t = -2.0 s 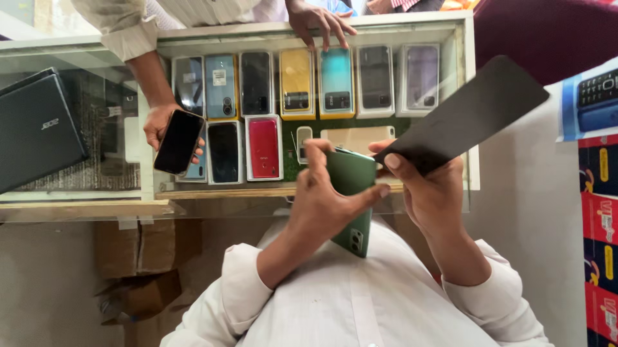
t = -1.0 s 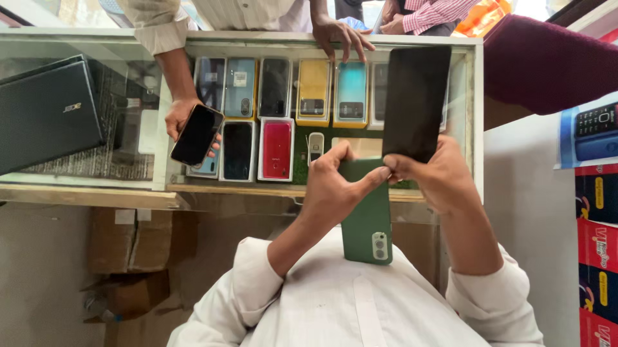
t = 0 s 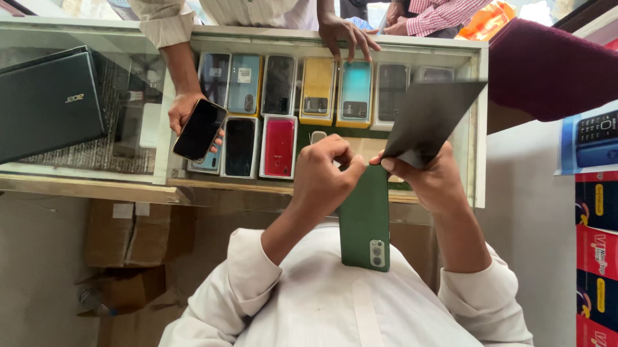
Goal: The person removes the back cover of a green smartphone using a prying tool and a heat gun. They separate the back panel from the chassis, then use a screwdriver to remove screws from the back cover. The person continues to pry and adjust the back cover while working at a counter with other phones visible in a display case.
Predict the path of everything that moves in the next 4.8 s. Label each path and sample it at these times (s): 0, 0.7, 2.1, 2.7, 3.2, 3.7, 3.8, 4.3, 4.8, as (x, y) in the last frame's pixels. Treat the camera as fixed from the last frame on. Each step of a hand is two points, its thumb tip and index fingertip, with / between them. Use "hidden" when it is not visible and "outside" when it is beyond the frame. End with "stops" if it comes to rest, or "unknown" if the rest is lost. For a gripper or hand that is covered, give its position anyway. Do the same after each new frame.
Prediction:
green smartphone: (365, 217) (366, 219) (370, 232) (366, 239) (368, 241) (363, 235) (362, 233) (366, 226) (365, 216)
thin black prying sheet: (433, 122) (444, 120) (379, 114) (395, 129) (472, 173) (459, 166) (461, 176) (465, 152) (458, 148)
left hand: (357, 157)/(346, 167) (333, 175)/(354, 165) (361, 189)/(345, 162) (356, 192)/(335, 181) (361, 194)/(344, 183) (352, 189)/(340, 184) (352, 187)/(341, 183) (353, 191)/(366, 176) (347, 183)/(368, 166)
right hand: (384, 163)/(386, 157) (393, 166)/(391, 156) (387, 179)/(398, 180) (392, 193)/(399, 186) (408, 205)/(414, 196) (397, 196)/(412, 186) (396, 202)/(401, 195) (400, 189)/(407, 180) (401, 182)/(404, 177)

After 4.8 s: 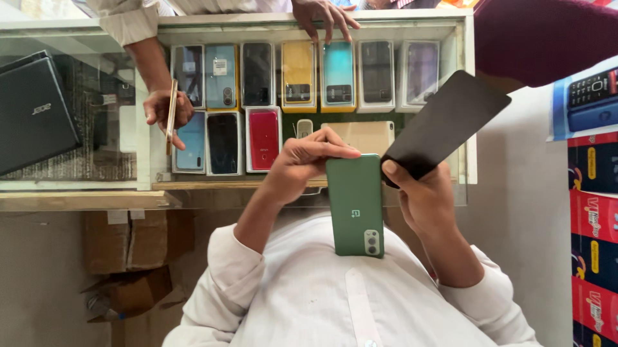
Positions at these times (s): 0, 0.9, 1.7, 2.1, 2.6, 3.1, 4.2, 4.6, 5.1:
green smartphone: (355, 205) (355, 213) (356, 220) (357, 225) (353, 232) (356, 231) (357, 221) (356, 211) (355, 208)
thin black prying sheet: (446, 127) (429, 128) (437, 141) (443, 142) (441, 184) (452, 150) (445, 178) (449, 181) (446, 176)
left hand: (335, 173)/(354, 155) (358, 144)/(349, 159) (364, 158)/(350, 167) (365, 165)/(349, 173) (360, 176)/(346, 184) (367, 173)/(357, 180) (359, 166)/(355, 174) (352, 152)/(350, 161) (348, 147)/(344, 156)
right hand: (390, 166)/(393, 161) (378, 175)/(383, 166) (375, 184)/(380, 177) (377, 181)/(380, 180) (375, 210)/(377, 194) (381, 184)/(381, 186) (378, 209)/(382, 207) (380, 208)/(384, 212) (381, 199)/(383, 202)

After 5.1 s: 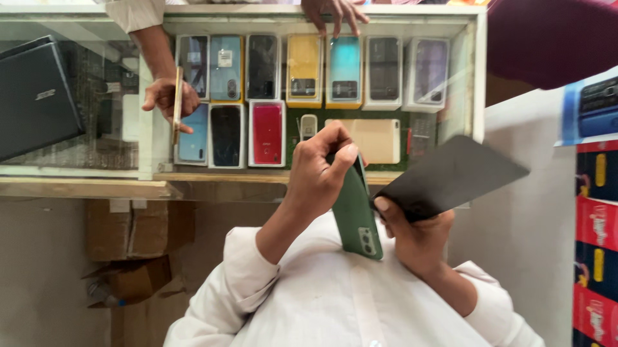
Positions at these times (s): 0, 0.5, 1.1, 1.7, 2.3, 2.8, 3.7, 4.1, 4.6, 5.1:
green smartphone: (355, 206) (361, 213) (364, 220) (358, 225) (361, 228) (358, 225) (353, 224) (357, 218) (356, 211) (356, 205)
thin black prying sheet: (450, 177) (435, 263) (499, 148) (447, 168) (457, 210) (461, 186) (432, 198) (446, 212) (447, 144) (419, 144)
left hand: (351, 144)/(347, 153) (371, 153)/(360, 162) (377, 165)/(367, 168) (365, 175)/(358, 176) (372, 187)/(364, 180) (365, 180)/(354, 177) (356, 177)/(342, 175) (355, 175)/(349, 170) (351, 167)/(347, 161) (347, 158)/(343, 155)
right hand: (383, 199)/(385, 202) (388, 220)/(397, 215) (413, 179)/(415, 179) (381, 207)/(381, 203) (386, 231)/(389, 234) (386, 218)/(389, 217) (371, 226)/(375, 226) (384, 241)/(388, 241) (400, 185)/(406, 189) (418, 166)/(453, 153)

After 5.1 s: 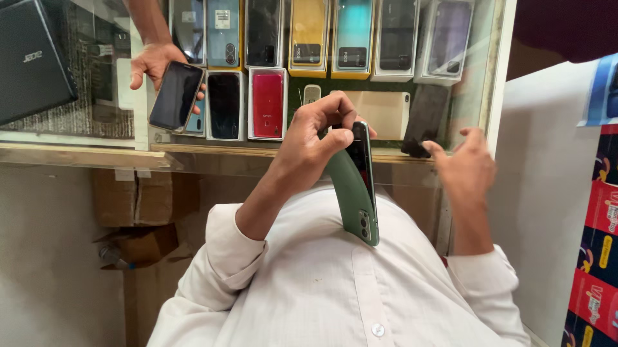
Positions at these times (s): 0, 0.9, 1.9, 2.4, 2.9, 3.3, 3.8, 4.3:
green smartphone: (355, 186) (382, 176) (388, 196) (388, 202) (401, 184) (384, 198) (335, 210) (326, 248)
left hand: (349, 135)/(345, 131) (387, 116)/(368, 118) (396, 144)/(384, 143) (393, 148)/(373, 158) (357, 151)/(390, 139) (363, 148)/(411, 129) (330, 177)/(362, 187) (329, 222)/(359, 222)
right hand: (426, 144)/(466, 131) (402, 200)/(418, 203) (407, 186)/(393, 158) (404, 197)/(363, 145) (430, 184)/(379, 132) (418, 182)/(363, 159) (358, 199)/(347, 190) (332, 264)/(351, 243)

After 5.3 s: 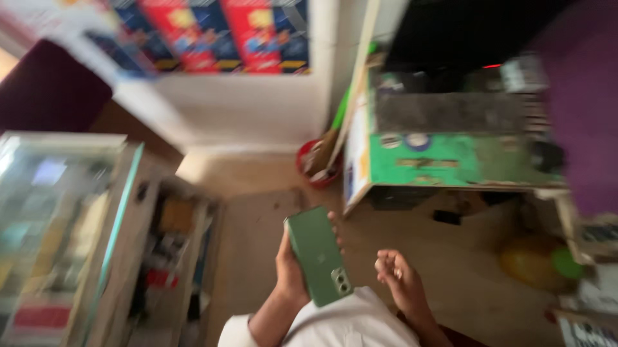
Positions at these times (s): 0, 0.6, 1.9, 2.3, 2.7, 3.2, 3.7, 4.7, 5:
green smartphone: (318, 255) (373, 239) (553, 293) (557, 279) (593, 256) outside (605, 261) (598, 266) (602, 265)
left hand: (288, 222)/(330, 215) (350, 199)/(395, 203) (527, 286)/(528, 254) (533, 271)/(530, 240) (558, 232)/(583, 215) (583, 225)/outside (567, 229)/(604, 220) (562, 231)/(599, 225) (565, 231)/(605, 225)
right hand: (378, 262)/(377, 252) outside outside outside unknown

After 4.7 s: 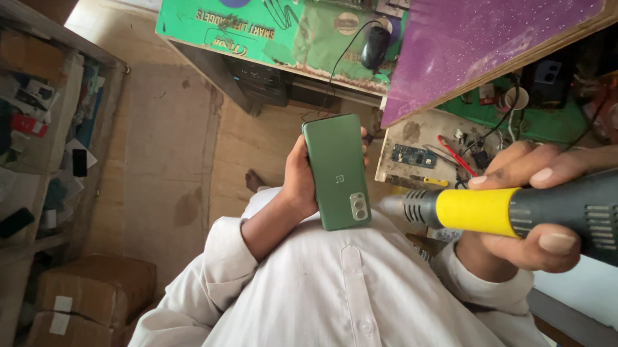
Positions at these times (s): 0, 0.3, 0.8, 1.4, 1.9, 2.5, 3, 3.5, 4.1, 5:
green smartphone: (338, 172) (338, 171) (338, 171) (338, 173) (337, 174) (278, 167) (249, 185) (271, 174) (257, 145) (13, 187)
yellow and black heat gun: (488, 212) (490, 205) (488, 210) (488, 216) (486, 218) outside outside outside hidden hidden
left hand: (316, 128)/(361, 130) (317, 127)/(361, 130) (318, 128)/(361, 131) (316, 125)/(362, 133) (314, 126)/(361, 134) (243, 130)/(291, 126) (208, 156)/(252, 145) (232, 139)/(279, 133) (225, 117)/(258, 110) (11, 193)/(26, 178)
right hand: (535, 221)/(548, 181) (532, 216)/(554, 174) (533, 219)/(557, 179) (498, 223)/(548, 225) (513, 231)/(563, 195) outside outside outside (272, 168)/(279, 137) (16, 191)/outside

